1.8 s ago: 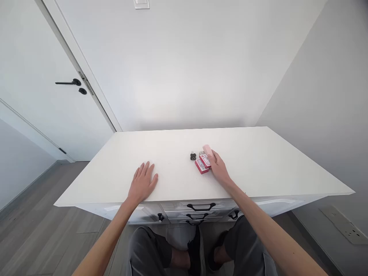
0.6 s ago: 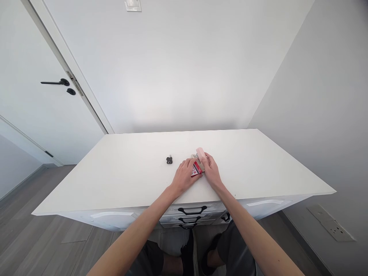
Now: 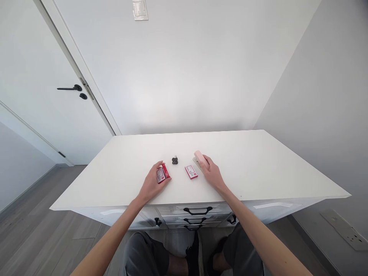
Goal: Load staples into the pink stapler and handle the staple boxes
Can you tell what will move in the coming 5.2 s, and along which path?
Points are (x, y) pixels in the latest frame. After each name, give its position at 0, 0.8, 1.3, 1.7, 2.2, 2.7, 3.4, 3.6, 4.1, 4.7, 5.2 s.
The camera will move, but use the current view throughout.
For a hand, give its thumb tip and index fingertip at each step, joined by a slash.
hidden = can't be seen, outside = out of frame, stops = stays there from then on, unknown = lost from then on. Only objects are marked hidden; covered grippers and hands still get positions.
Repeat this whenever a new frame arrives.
red and white staple box: (161, 175) (149, 173) (142, 169) (147, 177) (134, 168) (128, 180) (125, 177) (124, 176) (113, 182) (116, 180) hidden
red and white staple box: (166, 171) (160, 172) (160, 172) (160, 172) (143, 176) (141, 176) (140, 176) hidden hidden hidden (131, 175)
red and white staple box: (191, 172) (189, 172) (169, 170) (165, 172) (164, 172) (150, 172) (150, 172) (151, 174) (140, 169) (141, 165) (136, 166)
black binder clips: (175, 160) (175, 160) (175, 160) (175, 160) (175, 160) (175, 160) (171, 162) (148, 163) (131, 163) (138, 160) (141, 159)
left hand: (170, 177)/(163, 162) (153, 174)/(147, 166) (142, 169)/(140, 165) (158, 183)/(153, 164) (138, 170)/(131, 162) (140, 186)/(139, 169) (140, 184)/(140, 172) (148, 185)/(153, 173) (141, 175)/(140, 167) (146, 165)/(142, 157) (138, 176)/(133, 161)
right hand: (201, 162)/(201, 155) (190, 180)/(187, 173) (171, 174)/(171, 167) (169, 169)/(170, 167) (166, 177)/(166, 171) (159, 176)/(156, 168) (162, 169)/(166, 159) (158, 169)/(160, 157) (194, 172)/(191, 160) (199, 169)/(201, 164) (200, 169)/(202, 164)

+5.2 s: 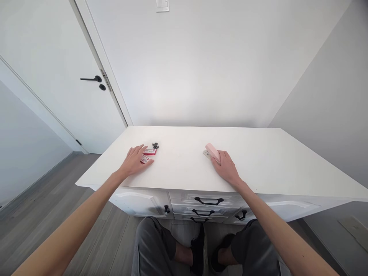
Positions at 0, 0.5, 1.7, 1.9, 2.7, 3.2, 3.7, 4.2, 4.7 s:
pink stapler: (212, 153) (212, 154) (199, 160) (199, 160) (200, 161) (202, 161) (203, 161) (202, 163) (202, 165)
left hand: (152, 160)/(148, 147) (153, 157)/(144, 148) (198, 163)/(196, 163) (198, 164)/(195, 164) (199, 166)/(198, 165) (201, 168)/(200, 167) (203, 169)/(202, 168) (202, 165)/(202, 168) (196, 162)/(198, 165)
right hand: (213, 158)/(214, 154) (212, 160)/(212, 155) (199, 162)/(198, 157) (200, 163)/(199, 157) (201, 162)/(201, 157) (205, 160)/(204, 155) stops

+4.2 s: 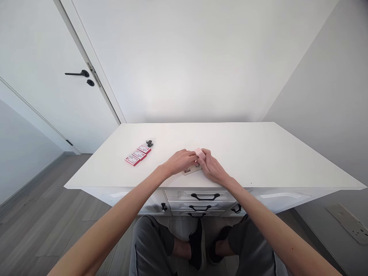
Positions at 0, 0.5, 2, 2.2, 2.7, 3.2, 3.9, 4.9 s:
pink stapler: (197, 160) (197, 162) (174, 147) (169, 145) (159, 142) stops
red and white staple box: (132, 159) (132, 159) (132, 159) (132, 159) (132, 159) (132, 159) (132, 159) (145, 171)
strip of metal staples: hidden (193, 161) (165, 159) (165, 159) (167, 160) (169, 158) (169, 158) (176, 164)
left hand: (197, 163)/(197, 165) (191, 160)/(193, 162) (165, 158)/(164, 161) (164, 158)/(163, 161) (166, 160)/(165, 162) (160, 157)/(159, 158) (161, 160)/(162, 161) (152, 176)/(140, 163)
right hand: (200, 159)/(199, 154) (200, 159)/(199, 154) (178, 152)/(179, 138) (170, 152)/(175, 136) (167, 161)/(168, 160) (172, 154)/(172, 150) (167, 152)/(166, 147) (176, 164)/(176, 164)

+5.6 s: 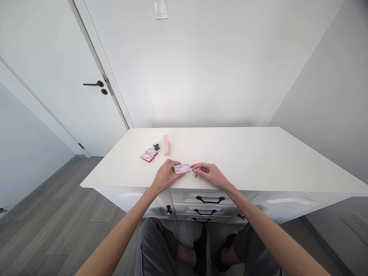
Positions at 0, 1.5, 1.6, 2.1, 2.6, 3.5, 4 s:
red and white staple box: (182, 169) (195, 170) (194, 170) (196, 171) stops
left hand: (185, 173)/(182, 166) (189, 168)/(185, 163) (187, 168)/(185, 162) (188, 169)/(186, 163) (188, 166)/(187, 163) (190, 171)/(191, 166) (191, 170)/(193, 164)
right hand: (194, 170)/(192, 172) (198, 164)/(196, 165) (196, 166)/(195, 166) (193, 170)/(192, 168) (193, 170)/(192, 167) (194, 177)/(189, 168) (195, 178)/(190, 167)

